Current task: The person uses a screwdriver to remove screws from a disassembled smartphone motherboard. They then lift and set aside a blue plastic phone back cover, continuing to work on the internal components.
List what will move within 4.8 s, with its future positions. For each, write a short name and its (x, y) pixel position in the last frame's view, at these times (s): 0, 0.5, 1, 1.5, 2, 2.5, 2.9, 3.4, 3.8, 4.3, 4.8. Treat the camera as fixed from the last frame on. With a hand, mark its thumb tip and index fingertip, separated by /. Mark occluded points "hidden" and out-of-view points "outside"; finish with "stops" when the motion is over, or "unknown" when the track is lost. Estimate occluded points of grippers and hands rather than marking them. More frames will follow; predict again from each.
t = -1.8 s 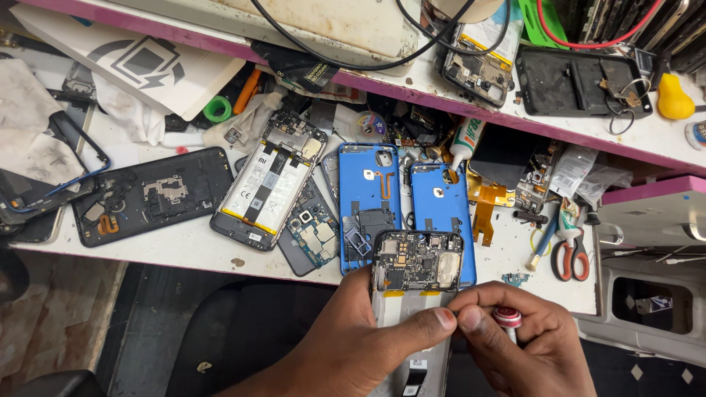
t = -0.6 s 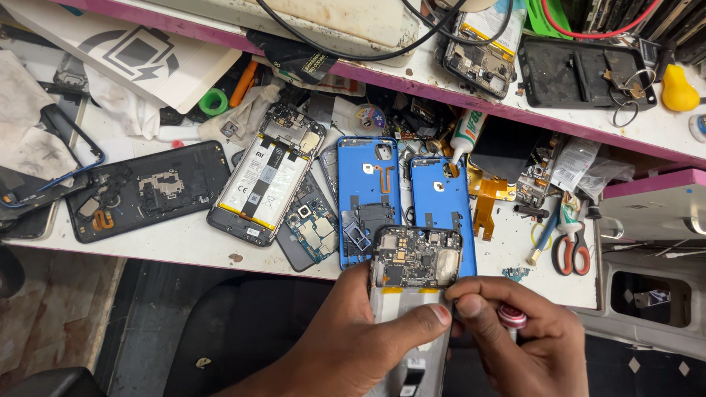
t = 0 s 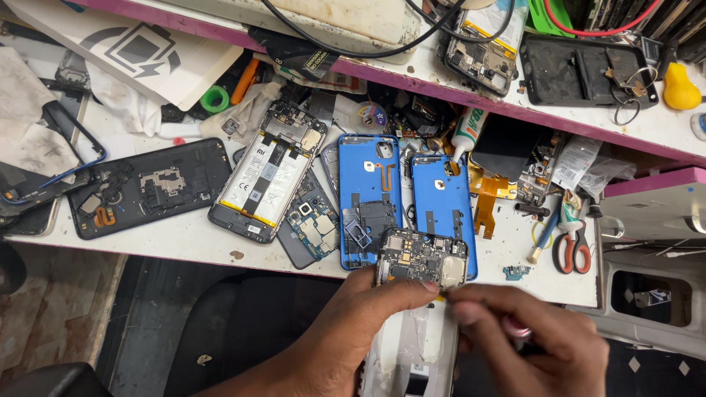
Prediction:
disassembled smartphone with exposed motherboard: (417, 313) (418, 308) (430, 312) (431, 310) (433, 313) stops
silver screwdriver with red cap: (516, 329) (565, 323) (546, 295) (597, 354) (576, 345) (567, 344) (570, 333) (561, 331) (556, 342) (567, 342) (564, 345)
left hand: (432, 279)/(453, 280) (438, 310)/(454, 281) (450, 324)/(463, 284) (450, 317)/(462, 279) (448, 329)/(461, 282) (445, 327)/(461, 285) (450, 330)/(462, 289) (439, 343)/(466, 291) stops
right hand: (469, 306)/(468, 297) (617, 239)/(575, 252) (577, 264)/(577, 233) (583, 327)/(650, 313) (556, 320)/(621, 299) (550, 324)/(606, 304) (560, 314)/(619, 287) (552, 315)/(616, 285) (544, 327)/(605, 292) (553, 321)/(608, 292) (547, 327)/(600, 294)

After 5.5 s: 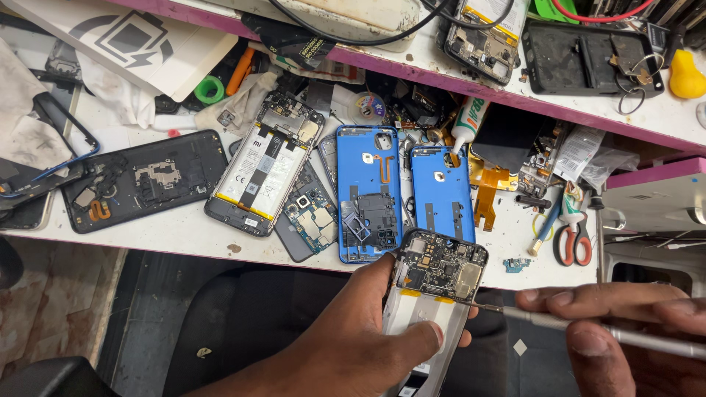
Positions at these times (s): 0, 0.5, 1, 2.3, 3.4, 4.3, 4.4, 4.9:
disassembled smartphone with exposed motherboard: (427, 311) (428, 314) (427, 315) (410, 312) (405, 310) (416, 306) (422, 305) (407, 312)
silver screwdriver with red cap: (596, 332) (588, 328) (580, 342) (523, 310) (516, 289) (551, 314) (497, 333) (441, 346)
left hand: (434, 337)/(461, 287) (435, 336)/(462, 289) (432, 337)/(457, 290) (418, 326)/(430, 275) (415, 326)/(421, 264) (438, 263)/(454, 264) (428, 254)/(456, 251) (395, 255)/(424, 258)
right hand: (580, 303)/(617, 280) (556, 297)/(579, 287) (550, 304)/(551, 308) (484, 306)/(521, 279) (482, 310)/(527, 260) (509, 303)/(504, 283) (456, 327)/(457, 300) (427, 334)/(429, 322)

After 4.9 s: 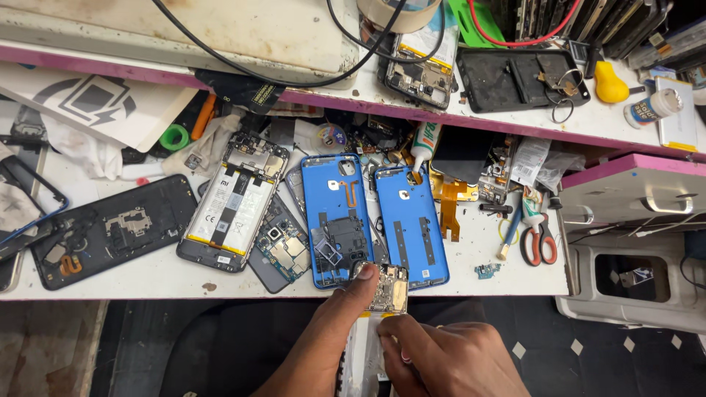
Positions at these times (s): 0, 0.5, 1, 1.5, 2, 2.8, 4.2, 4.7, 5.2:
disassembled smartphone with exposed motherboard: (371, 328) (373, 325) (360, 318) (361, 322) (362, 321) (361, 322) (357, 317) stops
silver screwdriver with red cap: (406, 356) (413, 342) (489, 259) (451, 227) (417, 199) (425, 199) (475, 266) (477, 261) (474, 259)
left hand: (352, 276)/(386, 276) (354, 267)/(395, 275) (353, 249)/(381, 281) (356, 254)/(382, 289) (357, 262)/(379, 287) (356, 259)/(380, 288) (351, 249)/(380, 287) (347, 252)/(376, 290) (349, 252)/(377, 291)
right hand: (393, 347)/(393, 335) (415, 340)/(412, 327) (460, 244)/(459, 237) (421, 214)/(426, 205) (412, 202)/(413, 192) (415, 198)/(417, 189) (441, 265)/(446, 277) stops

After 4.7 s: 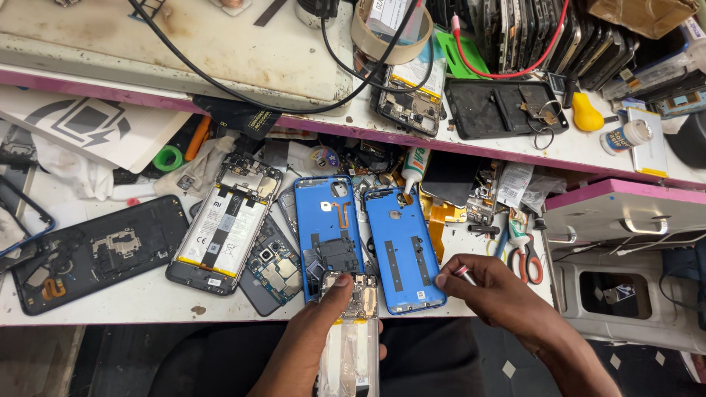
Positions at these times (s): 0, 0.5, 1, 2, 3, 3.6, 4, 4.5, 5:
disassembled smartphone with exposed motherboard: (350, 336) (351, 337) (352, 336) (350, 340) hidden (140, 341) (365, 311) (357, 307) (344, 303)
silver screwdriver with red cap: (467, 277) (464, 275) (486, 281) (537, 268) (302, 244) (427, 251) (507, 255) (492, 310) (481, 350)
blue plastic phone back cover: (405, 249) (407, 251) (421, 258) (518, 212) (233, 227) (272, 192) (479, 205) (425, 276) (408, 310)
left hand: (343, 270)/(370, 307) (344, 270)/(371, 308) (343, 269)/(368, 306) (344, 274)/(365, 304) (198, 297)/(247, 311) (209, 275)/(271, 287) (316, 252)/(390, 267) (315, 249)/(377, 258) (305, 245)/(358, 261)
right hand: (436, 278)/(439, 291) (431, 279)/(438, 290) (453, 295)/(462, 297) (502, 260)/(510, 263) (291, 262)/(290, 248) (329, 235)/(329, 218) (470, 262)/(465, 250) (459, 334)/(441, 311) (451, 376)/(450, 331)

